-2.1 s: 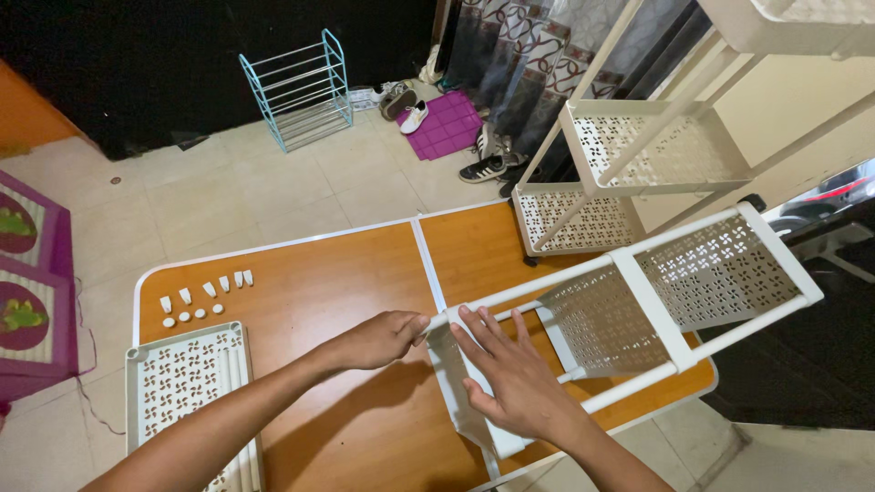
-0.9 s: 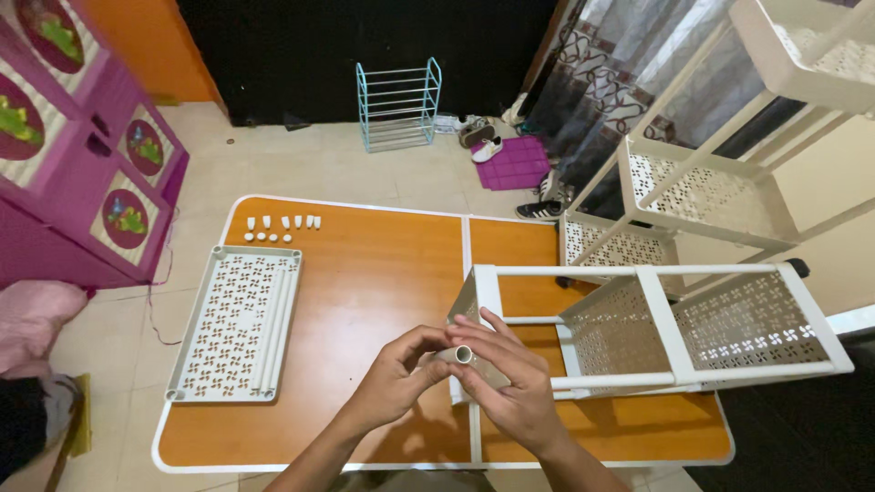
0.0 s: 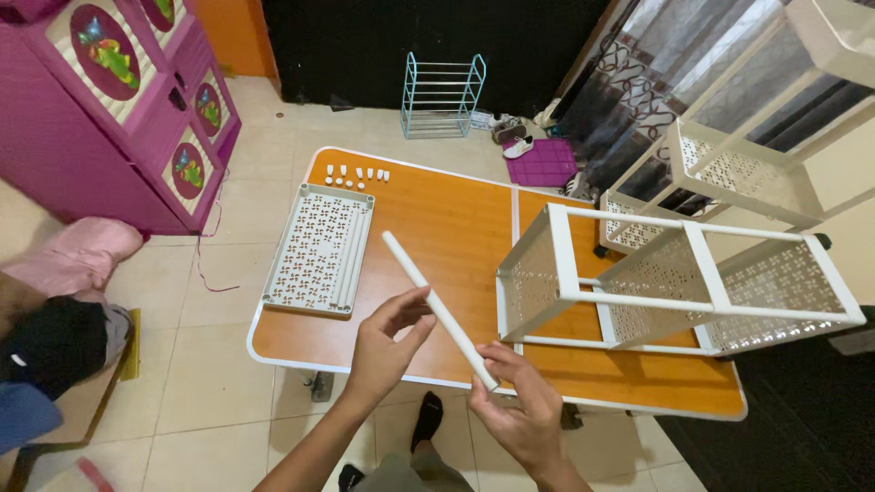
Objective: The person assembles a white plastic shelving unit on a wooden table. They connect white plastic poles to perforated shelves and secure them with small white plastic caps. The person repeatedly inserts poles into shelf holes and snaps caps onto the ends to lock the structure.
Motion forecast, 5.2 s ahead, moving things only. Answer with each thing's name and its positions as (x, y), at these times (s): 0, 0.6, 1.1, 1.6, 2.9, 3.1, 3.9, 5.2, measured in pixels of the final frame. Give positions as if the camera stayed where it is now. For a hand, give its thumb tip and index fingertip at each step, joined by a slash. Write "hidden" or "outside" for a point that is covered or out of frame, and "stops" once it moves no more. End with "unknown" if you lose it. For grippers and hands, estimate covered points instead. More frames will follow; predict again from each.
white plastic pole: (437, 307) (443, 357) (398, 348) (358, 318) (339, 256) (339, 256) (342, 250) (351, 256)
left hand: (432, 320)/(428, 287) (440, 373)/(427, 339) (391, 360)/(377, 326) (297, 319)/(273, 301) (333, 316)/(325, 306) (338, 316)/(327, 307) (342, 327)/(335, 310) (439, 359)/(434, 326)
right hand: (476, 378)/(492, 364) (437, 380)/(444, 360) (417, 377)/(420, 357) (438, 327)/(440, 308) (360, 209)/(346, 208) (360, 209)/(344, 213) (375, 211)/(350, 203) (463, 345)/(462, 320)

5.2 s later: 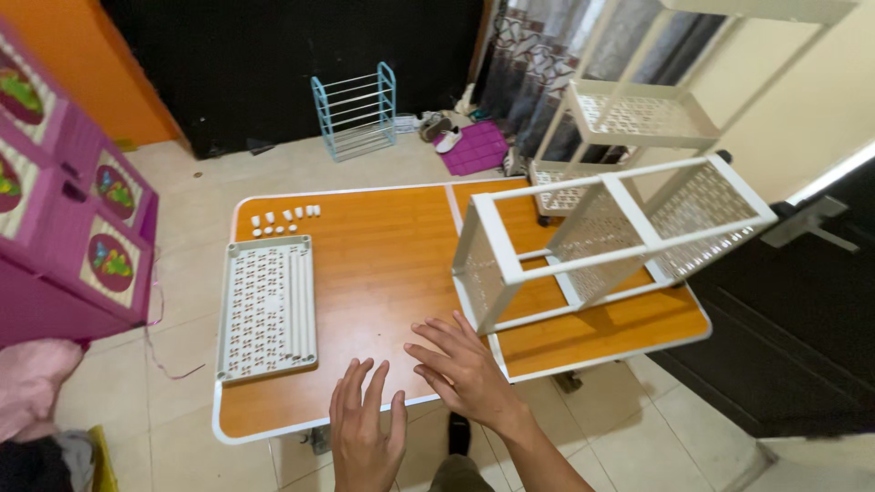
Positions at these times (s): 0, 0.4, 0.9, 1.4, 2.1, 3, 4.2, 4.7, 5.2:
partly assembled white shelving unit: (602, 242) (602, 242) (602, 242) (617, 247) (620, 248) (617, 245) (614, 245) (617, 243) (615, 235)
left hand: (398, 394)/(384, 363) (484, 352)/(478, 319) (535, 321)/(529, 286) (540, 311)/(530, 278) (532, 314)/(531, 277) (531, 304)/(533, 267) (525, 311)/(528, 272) (506, 270)/(512, 245) (494, 226)/(501, 210)
right hand: (418, 373)/(408, 349) (513, 340)/(508, 314) (553, 312)/(550, 287) (555, 311)/(547, 285) (541, 306)/(537, 278) (531, 304)/(546, 294) (530, 307)/(544, 299) (544, 261)/(544, 244) (511, 214)/(506, 190)

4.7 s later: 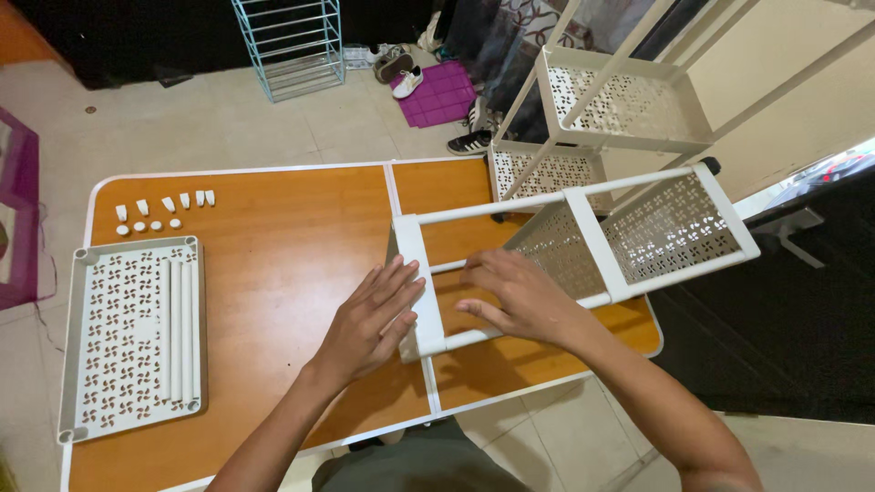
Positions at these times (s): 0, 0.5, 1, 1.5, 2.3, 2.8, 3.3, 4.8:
partly assembled white shelving unit: (563, 257) (558, 220) (545, 220) (537, 224) (539, 224) (542, 228) (544, 233) (579, 234)
left hand: (412, 315)/(421, 282) (400, 253)/(413, 228) (379, 247)/(403, 229) (384, 254)/(402, 237) (385, 255)/(403, 239) (388, 256)/(404, 239) (389, 261)/(403, 242) (433, 314)/(445, 276)
right hand: (460, 310)/(464, 281) (425, 236)/(422, 197) (409, 234)/(418, 231) (412, 240)/(426, 238) (411, 242)/(433, 243) (410, 243)/(436, 245) (410, 247)/(432, 248) (454, 283)/(441, 225)

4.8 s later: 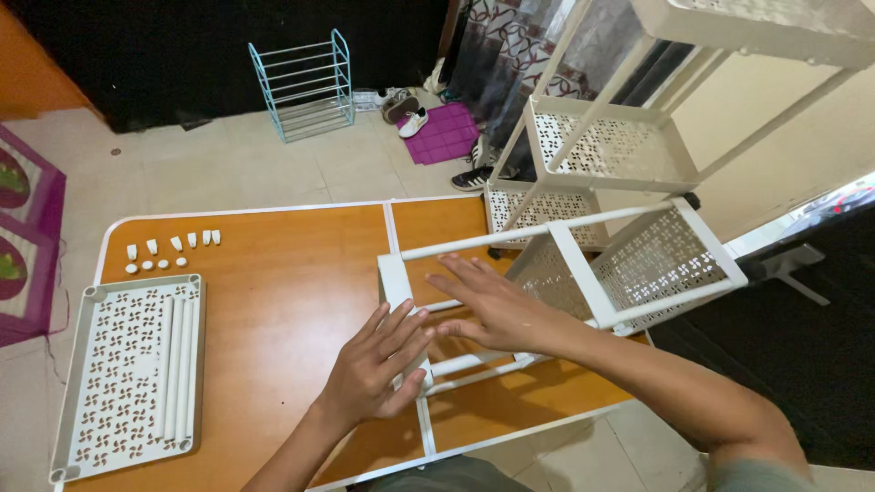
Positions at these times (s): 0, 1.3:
partly assembled white shelving unit: (558, 287) (564, 305)
left hand: (419, 367)/(429, 329) (453, 371)/(474, 332)
right hand: (440, 335)/(427, 277) (570, 336)/(556, 314)

